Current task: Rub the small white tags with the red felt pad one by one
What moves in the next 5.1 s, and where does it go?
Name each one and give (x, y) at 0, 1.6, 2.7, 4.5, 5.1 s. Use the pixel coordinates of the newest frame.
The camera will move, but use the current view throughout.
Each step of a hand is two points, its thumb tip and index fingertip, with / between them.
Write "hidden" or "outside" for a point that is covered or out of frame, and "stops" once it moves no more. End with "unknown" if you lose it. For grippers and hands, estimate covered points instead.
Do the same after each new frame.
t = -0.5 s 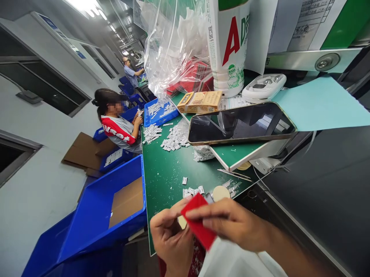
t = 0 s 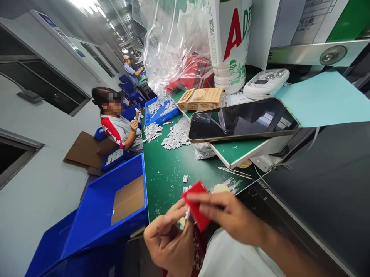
red felt pad: (198, 205) (206, 209) (209, 200) (200, 209) (195, 192)
small white tag: (188, 213) (187, 212) (185, 225) (191, 224) (179, 209)
left hand: (196, 214)/(169, 223) (186, 215)/(179, 213) (183, 229)/(175, 230) (187, 237)/(180, 246) (176, 206)/(178, 196)
right hand: (202, 203)/(190, 192) (209, 197)/(197, 189) (208, 198)/(197, 186) (199, 193)/(188, 191) (196, 192)/(181, 187)

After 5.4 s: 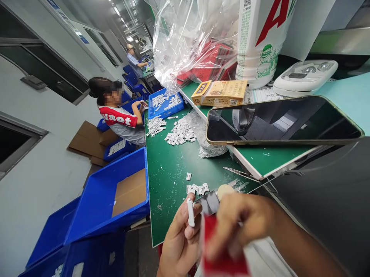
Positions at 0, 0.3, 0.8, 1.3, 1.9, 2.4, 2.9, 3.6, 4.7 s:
red felt pad: (223, 248) (206, 184) (241, 190) (236, 190) (215, 179) (218, 184) (218, 187) (212, 181) (213, 179)
small white tag: (191, 213) (194, 206) hidden hidden hidden hidden hidden hidden hidden
small white tag: hidden hidden hidden hidden (204, 193) (196, 203) (203, 218) (196, 244) (185, 219)
left hand: (188, 207)/(192, 199) (188, 206)/(193, 202) (181, 127)/(180, 123) (211, 186)/(208, 180) (203, 203)/(194, 194) (195, 201)/(197, 198) (198, 215)/(198, 214) (193, 231)/(183, 237) (187, 220)/(174, 238)
right hand: (222, 246)/(195, 232) (212, 188)/(199, 179) (240, 185)/(234, 181) (234, 183)/(228, 182) (217, 187)/(207, 179) (214, 209)/(201, 199) (213, 195)/(202, 187) (208, 177)/(202, 173) (208, 193)/(201, 176)

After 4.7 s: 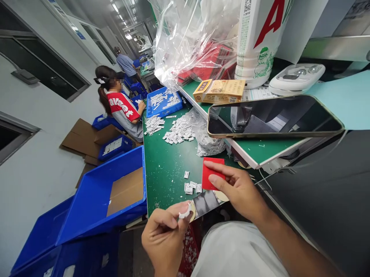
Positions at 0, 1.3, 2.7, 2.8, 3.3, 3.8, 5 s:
red felt pad: (213, 174) (239, 210) (220, 214) (216, 232) (227, 233) (211, 220) (228, 182)
small white tag: (187, 175) (189, 175) (207, 199) (208, 200) (208, 200) hidden (206, 205)
left hand: (186, 214)/(175, 231) (190, 169)/(187, 166) (204, 200)/(188, 186) (205, 201)/(188, 188) (205, 209)/(190, 207) unknown
right hand: (208, 187)/(201, 172) (239, 209)/(227, 203) (219, 217)/(205, 205) (219, 214)/(205, 201) (222, 202)/(205, 193) (213, 194)/(199, 183) (220, 186)/(210, 175)

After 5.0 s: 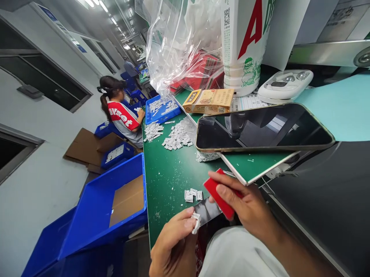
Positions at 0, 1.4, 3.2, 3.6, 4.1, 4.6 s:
red felt pad: (222, 194) (217, 219) (207, 204) (210, 208) (219, 184) (238, 197)
small white tag: (196, 223) (200, 234) (195, 232) (186, 223) (195, 219) hidden
left hand: (199, 218)/(193, 225) (191, 229)/(190, 227) (192, 239)/(179, 248) (180, 218)/(183, 207) (191, 210)/(194, 205) (182, 148)/(183, 146)
right hand: (214, 198)/(204, 186) (206, 208)/(195, 208) (201, 197)/(192, 186) (207, 200)/(194, 193) (215, 179)/(208, 170) (234, 187)/(228, 183)

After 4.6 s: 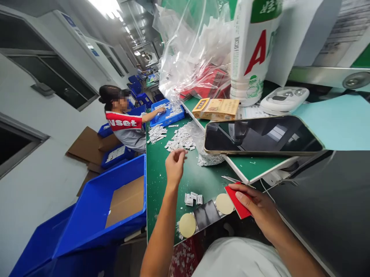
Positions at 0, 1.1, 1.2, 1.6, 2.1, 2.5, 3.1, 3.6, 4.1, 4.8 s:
red felt pad: (239, 200) (218, 237) (214, 203) (215, 222) (211, 235) (220, 186) (212, 240) (219, 212) (210, 194) (205, 272)
small white tag: hidden (197, 200) (201, 209) (203, 207) (199, 210) (197, 209) (189, 222) (191, 223) (195, 225) (190, 217)
left hand: (186, 150)/(187, 149) (198, 199)/(202, 201) (200, 205)/(203, 204) (202, 208)/(203, 205) (200, 215)/(184, 196) (194, 218)/(183, 210) (193, 224)/(176, 224) (186, 221)/(188, 215) (194, 226)/(196, 224) (194, 234)/(194, 233)
right hand: (236, 191)/(229, 187) (217, 239)/(203, 230) (216, 210)/(204, 201) (214, 215)/(203, 208) (208, 228)/(195, 219) (214, 190)/(205, 182) (205, 220)/(192, 208) (218, 208)/(206, 205) (206, 196)/(197, 188) outside

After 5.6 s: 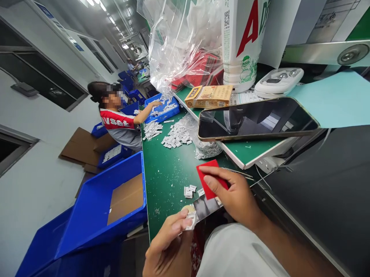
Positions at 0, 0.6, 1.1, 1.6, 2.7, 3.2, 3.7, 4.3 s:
red felt pad: (212, 178) (213, 202) (230, 259) (222, 197) (226, 211) (227, 181) (217, 187) (216, 202)
small white tag: (190, 221) (184, 215) (189, 214) (180, 173) hidden hidden hidden hidden
small white tag: hidden hidden hidden hidden (199, 192) (202, 212) (201, 202) (197, 208)
left hand: (194, 220)/(183, 228) (186, 214)/(174, 213) (186, 209)/(190, 202) (180, 168)/(178, 168) (200, 189)/(201, 186) (201, 206)/(202, 197) (204, 206)/(187, 197) (203, 210)/(184, 214)
right hand: (205, 184)/(197, 176) (206, 197)/(197, 195) outside (215, 188)/(207, 184) (221, 207)/(210, 203) (222, 176)/(214, 171) (216, 196)/(204, 188) (209, 196)/(198, 188)

